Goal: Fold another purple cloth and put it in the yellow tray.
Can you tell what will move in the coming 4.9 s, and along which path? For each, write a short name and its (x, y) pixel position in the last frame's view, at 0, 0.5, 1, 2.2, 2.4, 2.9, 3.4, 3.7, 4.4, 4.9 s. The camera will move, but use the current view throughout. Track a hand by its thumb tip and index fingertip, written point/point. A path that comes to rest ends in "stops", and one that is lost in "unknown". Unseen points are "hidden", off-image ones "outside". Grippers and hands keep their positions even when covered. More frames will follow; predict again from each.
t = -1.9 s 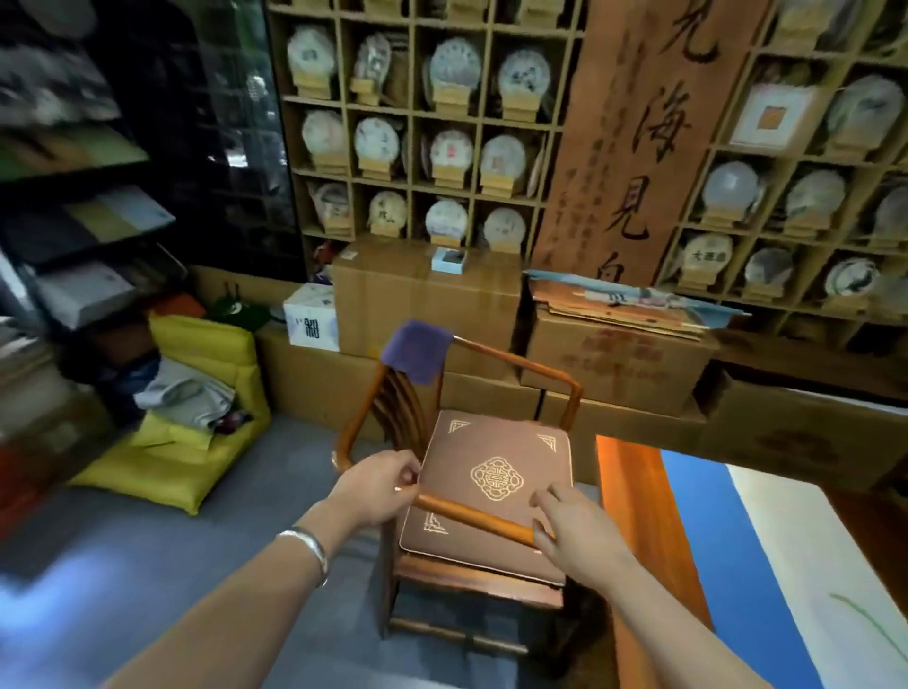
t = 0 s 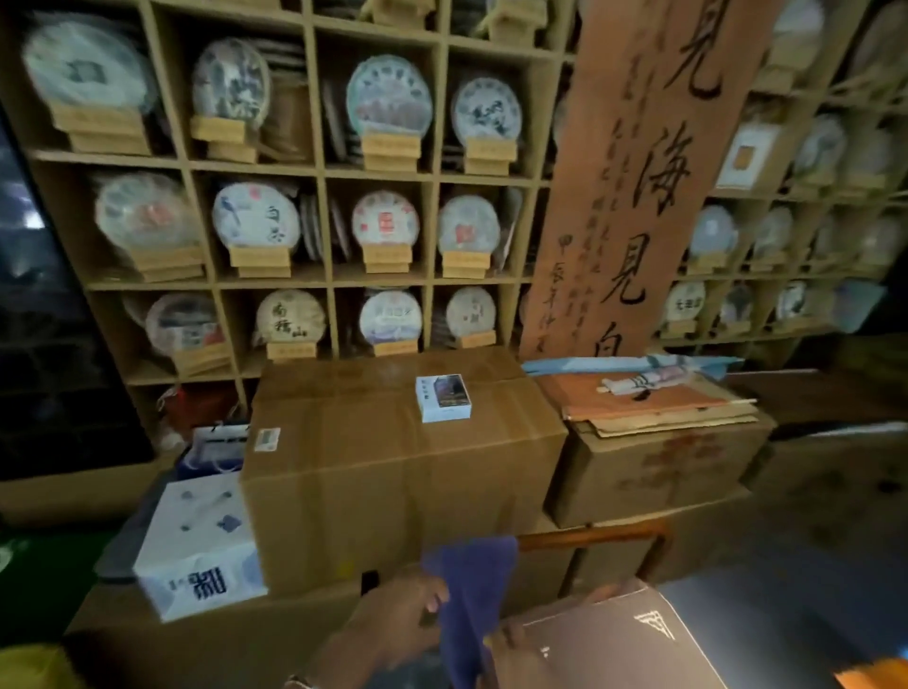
purple cloth: (471, 597) (466, 554) (465, 544) outside hidden hidden hidden hidden hidden hidden
left hand: (444, 616)/(446, 593) (458, 587)/(479, 562) (453, 598)/(460, 593) outside unknown

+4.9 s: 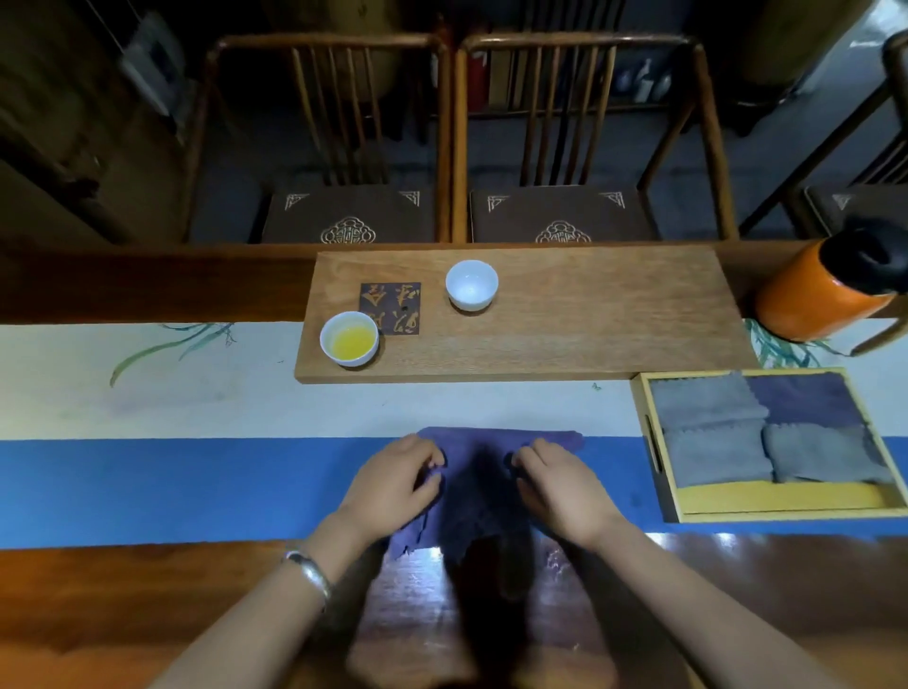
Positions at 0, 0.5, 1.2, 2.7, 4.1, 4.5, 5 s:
purple cloth: (480, 483) (464, 484) (429, 492) (469, 464) (461, 473) stops
left hand: (439, 476)/(438, 467) (415, 525)/(422, 491) (497, 505)/(476, 469) (366, 444)/(339, 479) (376, 417)/(372, 432) (364, 435)/(353, 445) (377, 512)/(383, 503)
right hand: (527, 477)/(520, 466) (547, 468)/(532, 444) (516, 482)/(521, 472) (605, 496)/(608, 507) (560, 420)/(551, 410) (551, 426)/(553, 421) (559, 521)/(557, 506)

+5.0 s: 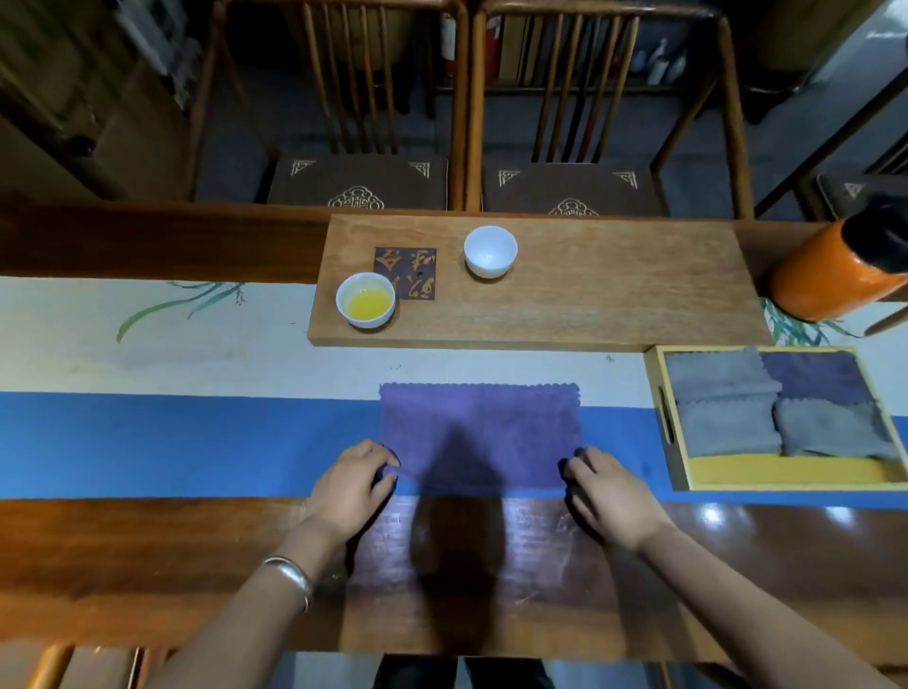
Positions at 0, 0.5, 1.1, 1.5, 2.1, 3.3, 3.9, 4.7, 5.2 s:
purple cloth: (480, 438) (483, 485) (485, 468) (479, 466) (475, 455) (480, 454) (533, 444) (537, 452) (579, 427)
left hand: (391, 472)/(397, 464) (380, 520)/(381, 517) (380, 454)/(389, 442) (378, 440)/(370, 425) (365, 438)/(365, 443) (396, 448)/(379, 463) (493, 424)/(505, 433) (518, 445)/(496, 441) (562, 409)/(577, 413)
right hand: (572, 486)/(569, 472) (593, 532)/(587, 523) (589, 462)/(589, 454) (583, 453)/(589, 452) (584, 417)/(585, 427) (464, 462)/(472, 436) (545, 449)/(548, 465) (579, 449)/(590, 465) (625, 436)/(592, 443)

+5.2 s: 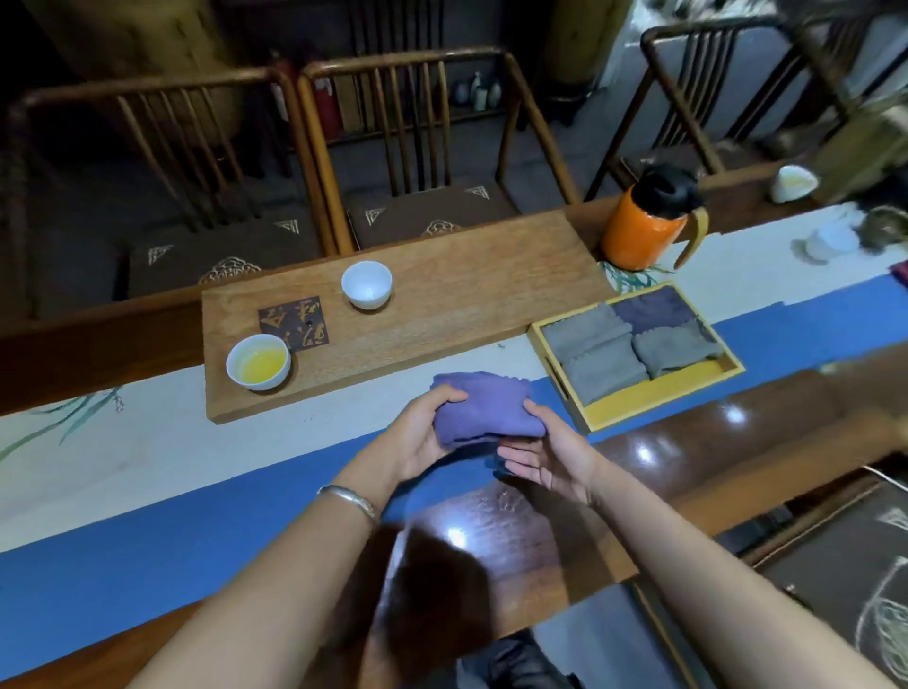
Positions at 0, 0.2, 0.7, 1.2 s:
purple cloth: (485, 408) (534, 384) (614, 348) (645, 325)
left hand: (464, 397)/(478, 396) (513, 373)/(517, 375) (582, 340)/(574, 342) (617, 322)/(601, 324)
right hand: (523, 402)/(502, 418) (573, 380)/(561, 388) (650, 348)/(661, 360) (673, 318)/(698, 328)

